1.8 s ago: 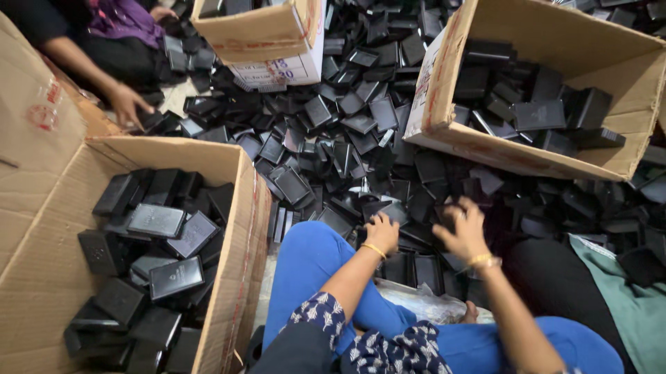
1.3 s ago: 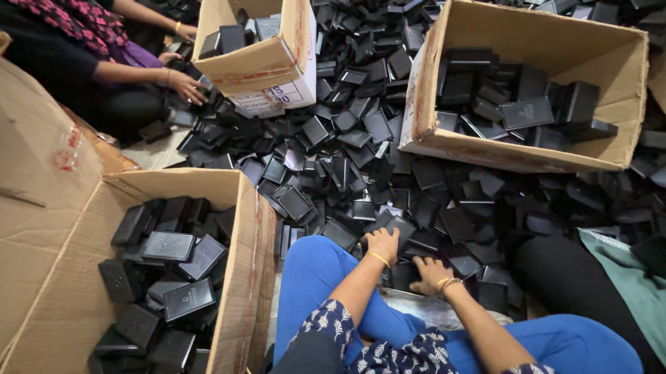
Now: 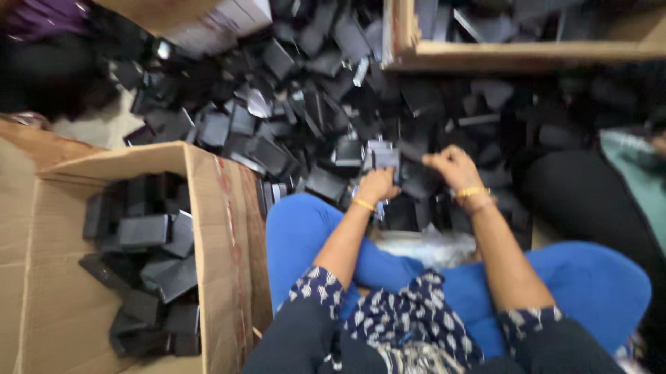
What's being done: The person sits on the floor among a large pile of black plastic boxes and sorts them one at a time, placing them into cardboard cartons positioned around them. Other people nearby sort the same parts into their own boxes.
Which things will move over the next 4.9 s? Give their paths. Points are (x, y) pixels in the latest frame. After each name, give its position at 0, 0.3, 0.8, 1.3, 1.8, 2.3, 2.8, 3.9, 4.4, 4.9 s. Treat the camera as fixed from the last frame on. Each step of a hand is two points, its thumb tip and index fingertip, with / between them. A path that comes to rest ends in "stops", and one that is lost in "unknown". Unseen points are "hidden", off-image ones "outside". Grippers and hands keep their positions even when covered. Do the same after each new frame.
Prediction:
black plastic case: (416, 154) (433, 146) (429, 150) (429, 152) (437, 161) (406, 183) (423, 164) (424, 141) (501, 27) (501, 27)
ribbed black plastic case half: hidden hidden hidden (347, 105) (382, 135) (390, 172) hidden hidden hidden hidden
left hand: (400, 188)/(394, 167) (393, 164)/(381, 141) (362, 128)/(353, 104) (353, 129)/(351, 116) (367, 142)/(368, 131) (391, 151)/(381, 150) (421, 171)/(411, 148) (407, 158)/(405, 144) (374, 133)/(363, 119) (387, 112)/(372, 86)
right hand: (427, 160)/(440, 167) (449, 151)/(435, 147) (431, 167)/(439, 132) (425, 169)/(440, 125) (454, 134)/(439, 122) (419, 155)/(397, 160) (437, 146)/(426, 138) (444, 143)/(456, 129) (466, 116)/(483, 89) (371, 193)/(385, 168)

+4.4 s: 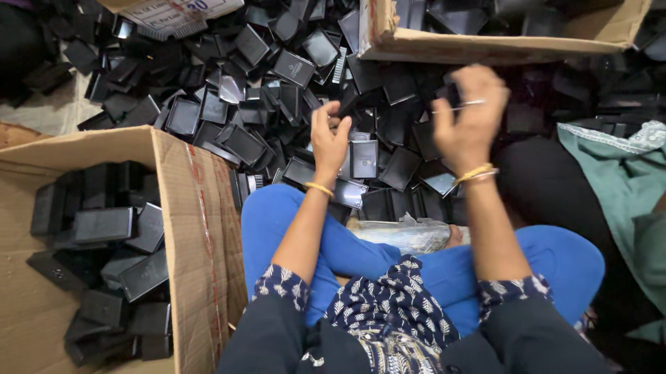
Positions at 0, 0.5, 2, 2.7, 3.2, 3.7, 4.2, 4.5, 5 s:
black plastic case: (363, 159) (363, 155) (389, 164) (391, 153) (391, 154) (401, 132) (408, 127) outside outside
left hand: (349, 120)/(338, 105) (361, 100)/(347, 73) (392, 150)/(383, 129) (390, 151)/(387, 126) (394, 155)/(392, 130) (394, 150)/(387, 125) (383, 141)/(383, 122) (363, 127)/(351, 111) (363, 176)/(364, 156)
right hand: (437, 104)/(454, 78) (345, 180)/(359, 155) (415, 154)/(398, 142) (408, 143)/(405, 122) (406, 148)/(405, 121) (425, 136)/(416, 126) (426, 134)/(437, 112) (522, 22)/outside (395, 207)/(389, 174)

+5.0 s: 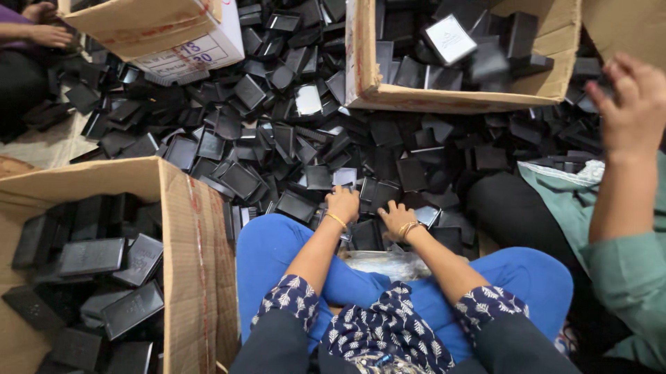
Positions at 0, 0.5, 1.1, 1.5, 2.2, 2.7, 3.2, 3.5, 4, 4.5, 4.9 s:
black plastic case: (412, 173) (412, 173) (412, 173) (412, 173) (397, 159) (407, 159) (374, 201) (375, 187) (379, 173) (388, 171) (390, 162)
ribbed black plastic case half: hidden hidden hidden hidden hidden (326, 148) (357, 197) (365, 184) hidden hidden hidden
left hand: (354, 210)/(354, 192) (358, 205)/(358, 195) (324, 162)/(321, 133) (320, 153)/(314, 150) (317, 162)/(312, 165) (345, 150)/(339, 147) (352, 157)/(349, 163) (375, 170)/(362, 163) (378, 178)/(374, 159) (390, 185)/(379, 159) (376, 167)/(374, 155)
right hand: (384, 239)/(378, 208) (394, 221)/(384, 195) (399, 221)/(396, 190) (395, 219)/(398, 192) (418, 153)/(404, 158) (406, 166)/(420, 144) (376, 205)/(359, 183) (381, 182)/(373, 168) (389, 172)/(385, 153) (401, 157)/(387, 159) (403, 161)/(405, 149)

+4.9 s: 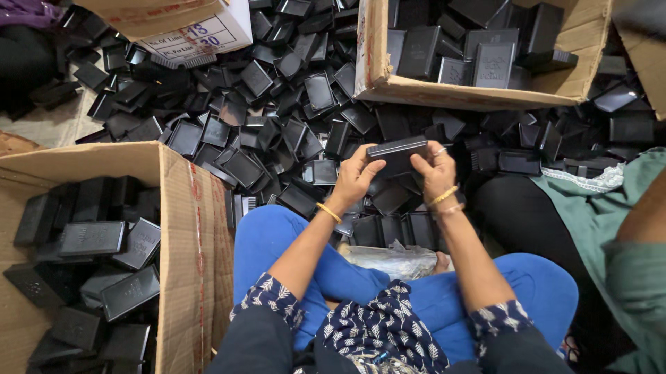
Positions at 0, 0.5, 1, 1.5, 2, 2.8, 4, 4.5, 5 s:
black plastic case: (396, 156) (480, 14) (480, 14) (480, 14) (480, 14) (480, 14) (480, 14) (480, 14) hidden
left hand: (381, 161)/(379, 148) (356, 185)/(352, 172) (334, 161)/(326, 146) (337, 151)/(327, 143) (373, 166)/(367, 165) (341, 192)/(339, 174) (353, 175)/(356, 166) (382, 204)/(385, 173) (365, 210)/(372, 203)
right hand: (409, 155)/(412, 143) (414, 141)/(416, 127) (385, 221)/(394, 198) (386, 200)/(391, 180) (397, 168)/(420, 139) (392, 169)/(410, 144) stops

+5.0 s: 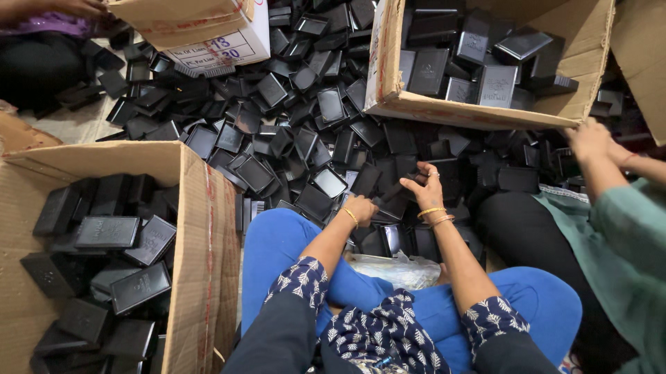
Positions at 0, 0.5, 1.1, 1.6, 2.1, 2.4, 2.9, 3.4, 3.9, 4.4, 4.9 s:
black plastic case: (414, 181) (414, 179) (414, 180) (411, 182) (412, 179) (412, 178) (411, 180) (411, 180) (409, 180) (410, 180) (399, 201)
ribbed black plastic case half: hidden hidden hidden hidden hidden hidden hidden hidden hidden (358, 155) (393, 168)
left hand: (370, 220)/(377, 214) (366, 187)/(372, 173) (358, 154)/(349, 140) (305, 149)/(292, 134) (320, 165)/(301, 146) (348, 189)/(345, 171) (342, 185)/(331, 161) (333, 197)/(328, 180) (337, 187)/(336, 181) (348, 150)/(357, 136) (381, 166)/(383, 150)
right hand: (399, 178)/(418, 159) (400, 176)/(418, 159) (400, 176)/(418, 160) (395, 179)/(413, 163) (396, 177)/(414, 160) (396, 176)/(414, 159) (395, 177)/(413, 160) (395, 178)/(411, 162) (394, 180)/(411, 162) (395, 178)/(412, 161) (416, 175)/(397, 164)

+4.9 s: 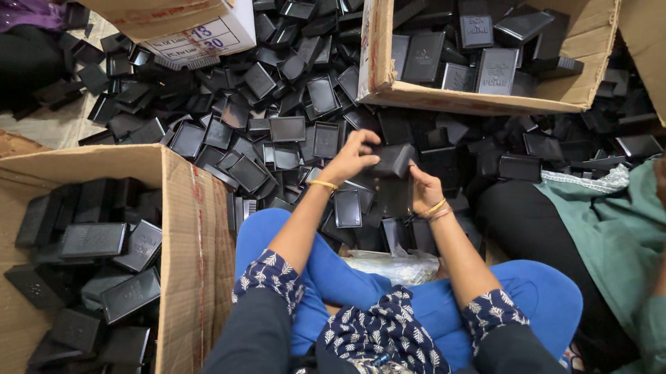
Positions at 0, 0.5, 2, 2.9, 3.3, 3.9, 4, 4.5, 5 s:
black plastic case: (395, 194) (383, 175) (387, 163) (471, 31) stops
left hand: (376, 158)/(378, 142) (386, 166)/(377, 153) (370, 175)/(362, 158) (363, 169)/(359, 159) (370, 176)/(366, 166) (351, 211)/(350, 207) (357, 213)/(356, 208) (370, 222)/(370, 217) (383, 229)/(383, 224)
right hand: (412, 167)/(393, 157) (383, 181)/(381, 156) (399, 159)/(399, 147) (397, 200)/(398, 184) (378, 223)/(378, 198) (409, 333)/(394, 312) (419, 350)/(392, 331) (405, 335)/(385, 316) (405, 330)/(385, 309)

